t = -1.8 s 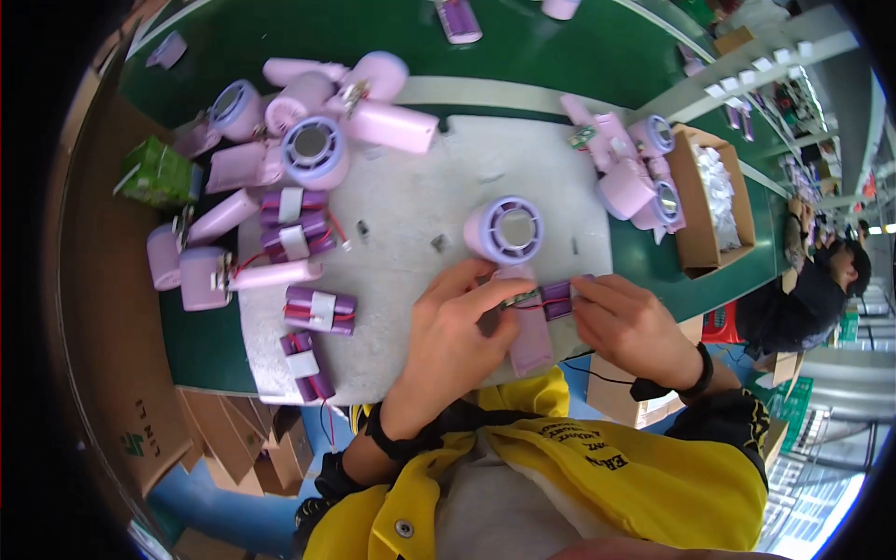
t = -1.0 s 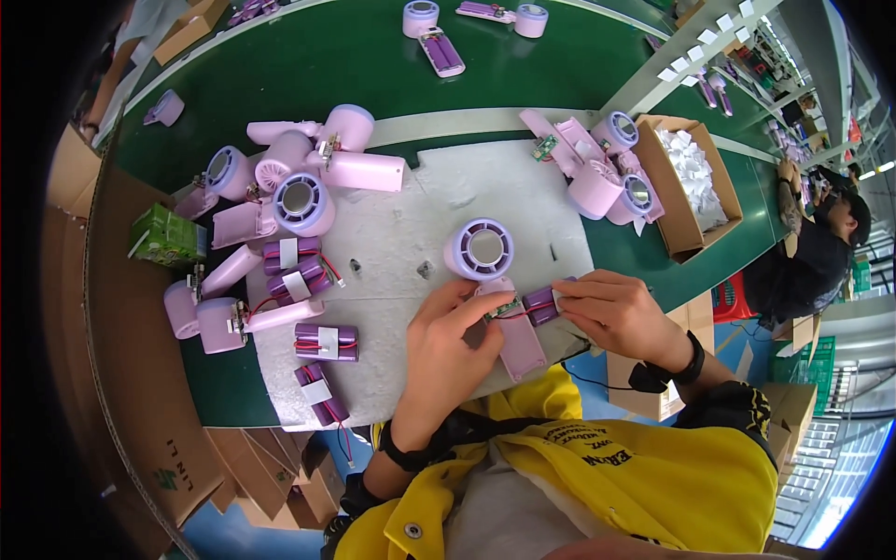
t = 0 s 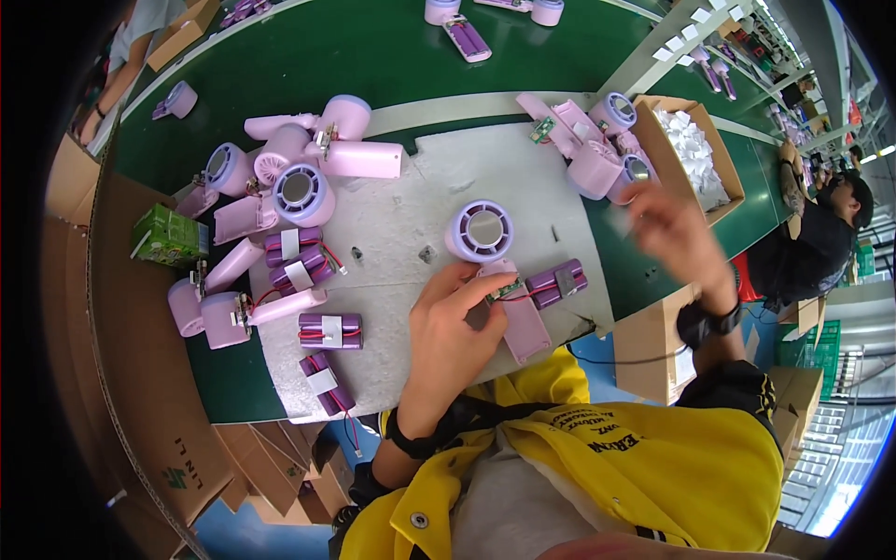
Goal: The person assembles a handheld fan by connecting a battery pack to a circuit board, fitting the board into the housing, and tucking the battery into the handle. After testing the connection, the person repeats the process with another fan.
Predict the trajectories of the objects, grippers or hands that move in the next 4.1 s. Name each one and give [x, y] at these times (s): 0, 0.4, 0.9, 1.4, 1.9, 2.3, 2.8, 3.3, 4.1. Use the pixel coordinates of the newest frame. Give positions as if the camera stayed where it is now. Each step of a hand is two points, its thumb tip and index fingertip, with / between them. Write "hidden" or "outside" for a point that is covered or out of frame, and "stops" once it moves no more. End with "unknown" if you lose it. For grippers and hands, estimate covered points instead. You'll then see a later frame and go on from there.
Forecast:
pink handheld fan housing: [497, 269] [492, 263] [482, 264] [477, 264] [477, 258] [476, 261] [471, 256] [451, 256] [461, 282]
purple battery pack: [556, 283] [556, 283] [576, 319] [573, 318] [537, 329] [523, 329] [522, 319] [506, 312] [508, 333]
left hand: [495, 308]/[507, 276] [490, 299]/[503, 268] [496, 297]/[508, 263] [511, 300]/[510, 267] [505, 303]/[512, 265] [498, 303]/[511, 263] [499, 302]/[515, 265] [519, 322]/[521, 267] [535, 321]/[533, 265]
right hand: [638, 234]/[634, 225] [576, 300]/[566, 268] [580, 329]/[541, 283] [606, 357]/[536, 287] [563, 368]/[528, 303] [549, 360]/[528, 310] [555, 354]/[559, 324] [554, 350]/[546, 310] [566, 349]/[538, 296]

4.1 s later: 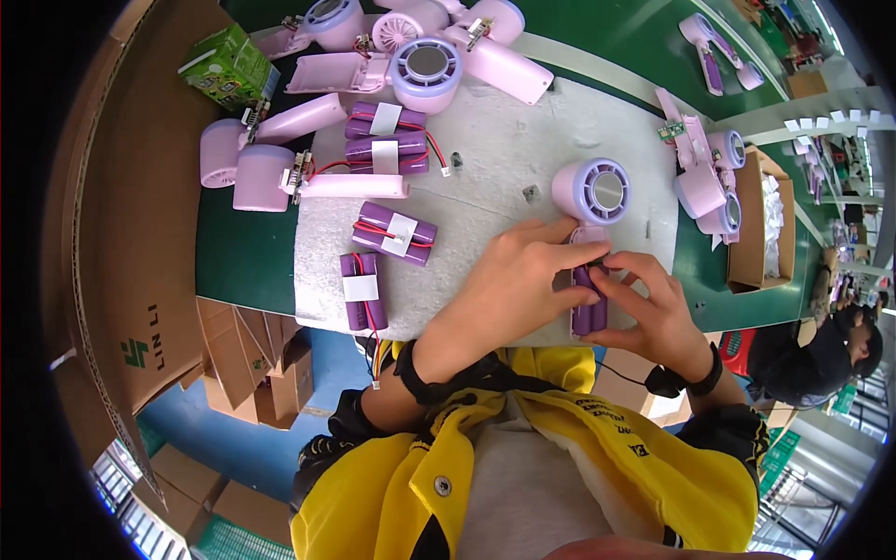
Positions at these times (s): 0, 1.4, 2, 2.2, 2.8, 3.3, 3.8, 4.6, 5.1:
pink handheld fan housing: [589, 234] outside outside outside outside outside outside hidden hidden
purple battery pack: [589, 304] outside outside outside outside outside outside hidden hidden
pink handheld fan housing: hidden [468, 25] [672, 160] [589, 222] [580, 271] [595, 227] [603, 219] [588, 218] [589, 217]
purple battery pack: [386, 119] [386, 119] [386, 119] [386, 119] [386, 119] [561, 169] [653, 221] [630, 257] [615, 277]
left hand: [582, 300]/[604, 244] [592, 265]/[597, 244] [594, 249]/[594, 209] [591, 252]/[586, 204] [580, 247]/[587, 209] [576, 245]/[582, 216] [563, 259]/[573, 240] [539, 277]/[560, 250] [545, 282]/[571, 259]
right hand: [593, 338]/[595, 276] [488, 16]/[493, 23] [670, 141]/[662, 103] [631, 199]/[601, 181] [468, 161]/[447, 133] [656, 78]/[636, 74] [610, 211]/[620, 213] [578, 258]/[606, 266] [583, 264]/[603, 264]

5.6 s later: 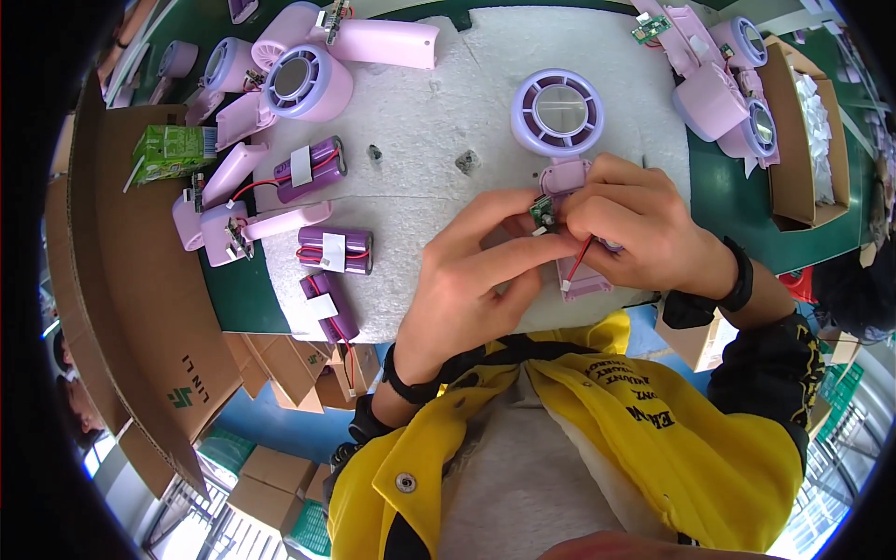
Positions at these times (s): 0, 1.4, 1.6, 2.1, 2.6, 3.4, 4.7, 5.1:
pink handheld fan housing: [564, 175] [552, 192] [555, 197] [553, 203] [554, 198] stops
purple battery pack: [610, 246] [611, 204] [617, 242] [607, 208] [612, 222] [616, 223] [602, 233] [604, 232]
left hand: [539, 258]/[567, 239] [539, 265]/[533, 238] [538, 257]/[533, 235] [530, 256]/[528, 237] [526, 266]/[535, 231] [529, 263]/[533, 230] [526, 241]/[540, 202] [527, 242]/[541, 205]
right hand: [570, 232]/[586, 229] [574, 230]/[571, 221] [578, 240]/[574, 231] [567, 244]/[563, 238] [572, 248]/[571, 242] [575, 248]/[575, 243] [566, 235]/[555, 200] [564, 234]/[556, 195]

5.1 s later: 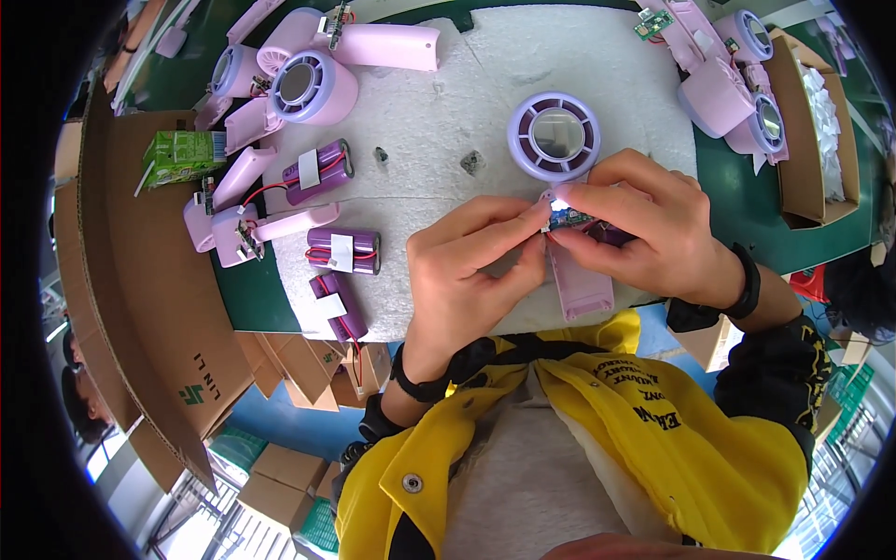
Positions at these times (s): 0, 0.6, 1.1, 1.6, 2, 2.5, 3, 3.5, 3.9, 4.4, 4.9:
pink handheld fan housing: [563, 196] [563, 197] [562, 194] [562, 195] [564, 195] [562, 196] [541, 187] [546, 183] [550, 182] [554, 181] [547, 185]
purple battery pack: [610, 231] [612, 232] [627, 217] [631, 221] [626, 228] [626, 216] [631, 233] [622, 215] [608, 221] stops
left hand: [534, 241]/[548, 204] [532, 239]/[547, 210] [532, 241]/[546, 203] [541, 248]/[557, 193] [544, 250]/[558, 197] [540, 237]/[572, 213] [534, 225]/[555, 200] [531, 237]/[551, 195] [533, 232]/[553, 192] [547, 231]/[563, 196] [536, 230]/[553, 195]
right hand: [572, 233]/[562, 194] [568, 237]/[562, 196] [569, 219]/[569, 187] [586, 224]/[583, 198] [587, 231]/[584, 210] [584, 226]/[598, 200] [616, 243]/[579, 184] [646, 196]/[631, 171] [650, 243]/[645, 227] [641, 227]/[640, 217] [632, 237]/[630, 218]

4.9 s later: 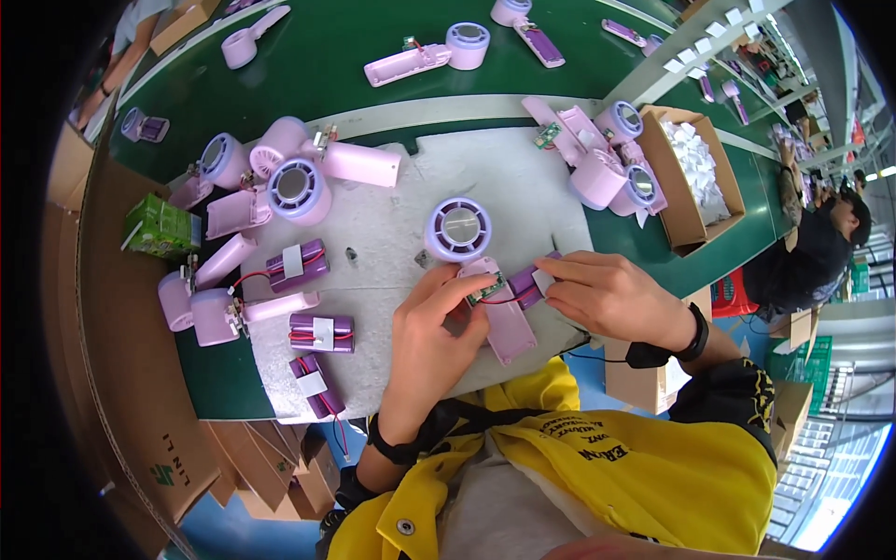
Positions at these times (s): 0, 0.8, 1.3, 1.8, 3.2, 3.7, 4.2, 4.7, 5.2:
pink handheld fan housing: [479, 272] [480, 273] [490, 275] [490, 271] [506, 269] [500, 274] [494, 271] stops
purple battery pack: [532, 284] [531, 283] [538, 284] [538, 284] [538, 284] [538, 284] [553, 288] [559, 342] [534, 343]
pink fan housing with circuit board: [434, 57] [434, 57] [434, 57] [469, 60] [383, 111] [391, 120] stops
left hand: [475, 311]/[485, 277] [477, 313]/[489, 281] [487, 312]/[497, 283] [492, 311]/[501, 280] [506, 305]/[519, 274] [498, 310]/[510, 280] [490, 312]/[501, 280] stops
right hand: [555, 301]/[549, 285] [563, 301]/[561, 289] [671, 190]/[673, 183] [494, 85]/[477, 62] [466, 132]/[462, 116] [488, 128]/[473, 97] [565, 316]/[532, 271] [596, 391]/[524, 310] [561, 376]/[522, 310]

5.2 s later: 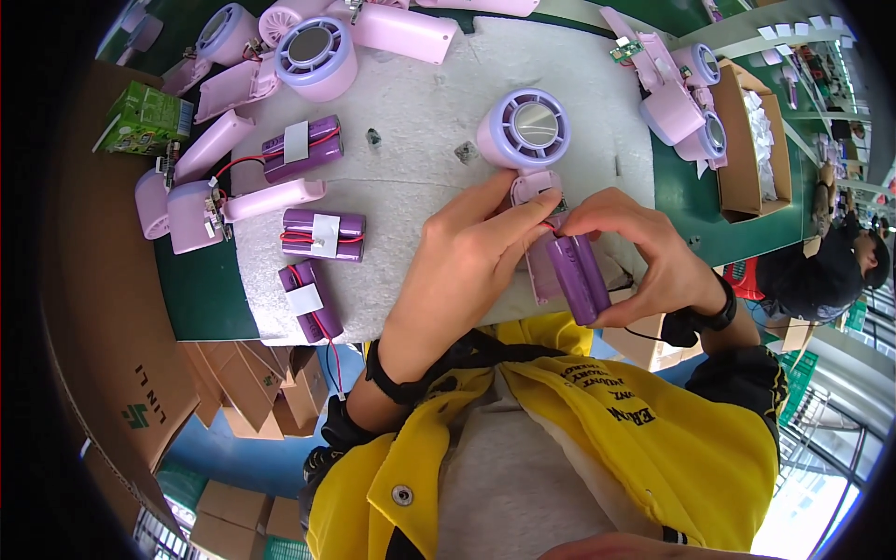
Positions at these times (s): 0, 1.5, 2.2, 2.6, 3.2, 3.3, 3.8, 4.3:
pink handheld fan housing: [536, 186] [536, 188] [553, 167] [586, 28] outside outside outside outside
purple battery pack: [578, 277] [551, 263] [564, 244] [596, 71] outside outside outside outside
left hand: [536, 232]/[550, 192] [542, 268]/[552, 197] [557, 256]/[571, 186] [570, 253]/[579, 198] [586, 269]/[594, 226] [586, 275]/[595, 232] [590, 282]/[601, 239] [588, 247]/[594, 197]
right hand: [592, 318]/[568, 236] [566, 302]/[546, 230] [568, 275]/[573, 200] [597, 108]/[600, 37] outside [616, 1]/outside [648, 14]/outside [413, 228]/[383, 195]

